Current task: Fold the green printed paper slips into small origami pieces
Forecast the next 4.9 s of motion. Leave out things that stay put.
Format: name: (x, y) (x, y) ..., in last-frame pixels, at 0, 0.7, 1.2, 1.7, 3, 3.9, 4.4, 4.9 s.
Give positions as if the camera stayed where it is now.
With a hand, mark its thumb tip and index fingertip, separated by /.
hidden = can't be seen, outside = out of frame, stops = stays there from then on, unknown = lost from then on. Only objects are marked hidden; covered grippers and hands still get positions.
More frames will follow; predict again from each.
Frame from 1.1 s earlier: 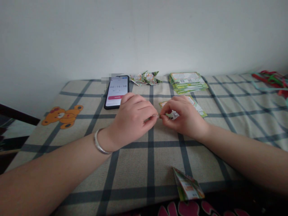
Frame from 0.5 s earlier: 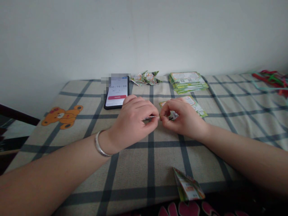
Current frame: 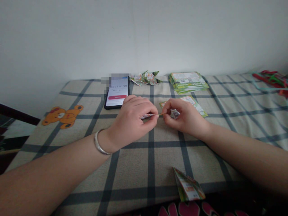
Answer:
small folded green printed paper slip: (156, 115) (157, 110) (156, 112) (157, 112) (158, 110) (160, 107) stops
left hand: (155, 114)/(155, 118) (154, 107)/(156, 109) (153, 107)/(153, 105) (151, 106)/(155, 103) (154, 111)/(154, 104) (155, 108)/(150, 100) (157, 104)/(153, 104) (161, 115)/(158, 100)
right hand: (166, 117)/(165, 117) (165, 108)/(165, 109) (167, 104)/(169, 104) (160, 112)/(164, 110) (160, 112)/(163, 106) (165, 111)/(166, 111) (168, 113)/(168, 112) (166, 115)/(167, 113)

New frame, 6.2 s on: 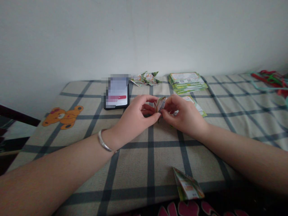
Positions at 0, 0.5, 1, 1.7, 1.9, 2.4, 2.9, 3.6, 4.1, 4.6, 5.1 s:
small folded green printed paper slip: (160, 106) (162, 107) (164, 107) (162, 110) (165, 110) (165, 112) (164, 111) (156, 112) (154, 114) (155, 117) (160, 110)
left hand: (159, 115)/(158, 100) (159, 116)/(159, 102) (161, 117)/(160, 102) (159, 117)/(160, 106) (161, 119)/(161, 106) (162, 118)/(161, 107) (161, 116)/(161, 106) (154, 112)/(161, 108) (152, 110)/(156, 109) (151, 112)/(157, 110) (156, 113)/(157, 105)
right hand: (162, 112)/(165, 110) (163, 111)/(170, 111) (163, 111)/(170, 109) (162, 111)/(163, 109) (161, 112)/(164, 109) (161, 112)/(162, 109) (162, 110)/(161, 111) (159, 113)/(160, 108) (159, 116)/(159, 113) (160, 117)/(162, 114) (163, 112)/(167, 107)

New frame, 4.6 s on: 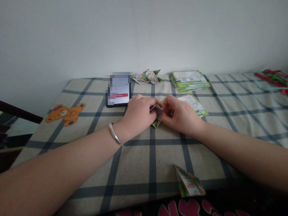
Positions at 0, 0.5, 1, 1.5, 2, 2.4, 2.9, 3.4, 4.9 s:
small folded green printed paper slip: (157, 114) (162, 107) (161, 108) (162, 111) (162, 113) (163, 112) (166, 106) (166, 104) (162, 102)
left hand: (154, 110)/(159, 108) (158, 110)/(160, 102) (157, 110)/(161, 102) (155, 111)/(161, 106) (155, 112)/(161, 109) (156, 112)/(160, 105) (159, 113)/(162, 104) (158, 109)/(157, 105) (154, 104)/(157, 101)
right hand: (162, 115)/(165, 111) (166, 109)/(170, 104) (166, 107)/(165, 101) (171, 110)/(164, 105) (172, 112)/(163, 109) (169, 109)/(166, 107) (168, 105)/(168, 101) (169, 104)/(170, 103) (178, 95)/(175, 97)

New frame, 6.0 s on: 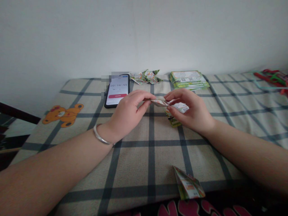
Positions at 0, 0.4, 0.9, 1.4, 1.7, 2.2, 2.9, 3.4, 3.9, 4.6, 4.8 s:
small folded green printed paper slip: (158, 102) (158, 99) (160, 101) (162, 105) (162, 105) (160, 100) (160, 104) (159, 104) (159, 104) (155, 109) (154, 111)
left hand: (149, 101)/(155, 99) (146, 97)/(147, 86) (150, 100)/(154, 97) (153, 105)/(157, 103) (154, 105)/(155, 100) (153, 107)/(155, 92) (157, 110)/(159, 100) (158, 108)/(158, 106) (160, 108)/(159, 104) (155, 106)/(154, 99) (157, 106)/(155, 101)
right hand: (169, 108)/(167, 102) (168, 104)/(169, 101) (169, 105)/(171, 106) (166, 108)/(168, 110) (166, 108)/(168, 109) (165, 107)/(163, 98) (163, 105)/(160, 101) (163, 105)/(159, 104) (163, 103)/(160, 103) (161, 117)/(157, 109) (162, 116)/(158, 114)

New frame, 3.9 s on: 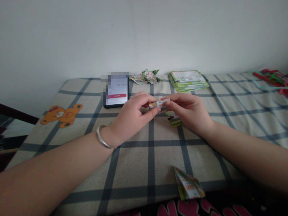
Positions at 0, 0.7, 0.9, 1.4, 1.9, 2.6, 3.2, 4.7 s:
small folded green printed paper slip: (159, 104) (156, 109) (154, 111) (158, 110) stops
left hand: (160, 108)/(159, 104) (156, 106)/(154, 99) (158, 107)/(155, 101) (154, 110)/(157, 102) (152, 111)/(154, 109) (152, 113)/(155, 114) (150, 112)/(152, 111) (149, 112)/(150, 113)
right hand: (164, 103)/(160, 103) (161, 117)/(157, 110) (162, 116)/(158, 114) (167, 110)/(164, 109) (165, 109)/(164, 111) (165, 115)/(164, 116) (163, 117)/(162, 117) (165, 113)/(162, 115)

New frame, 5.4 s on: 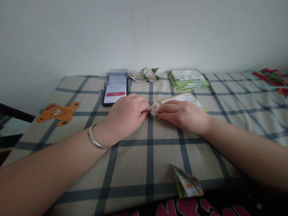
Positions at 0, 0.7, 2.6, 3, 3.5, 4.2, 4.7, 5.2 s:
left hand: (147, 110)/(148, 113) (147, 111)/(149, 113) (145, 113)/(148, 114) (145, 113)/(149, 114) (147, 115)/(144, 115) (151, 117)/(149, 111) stops
right hand: (161, 119)/(158, 119) (162, 120)/(157, 120) (166, 115)/(163, 115) unknown

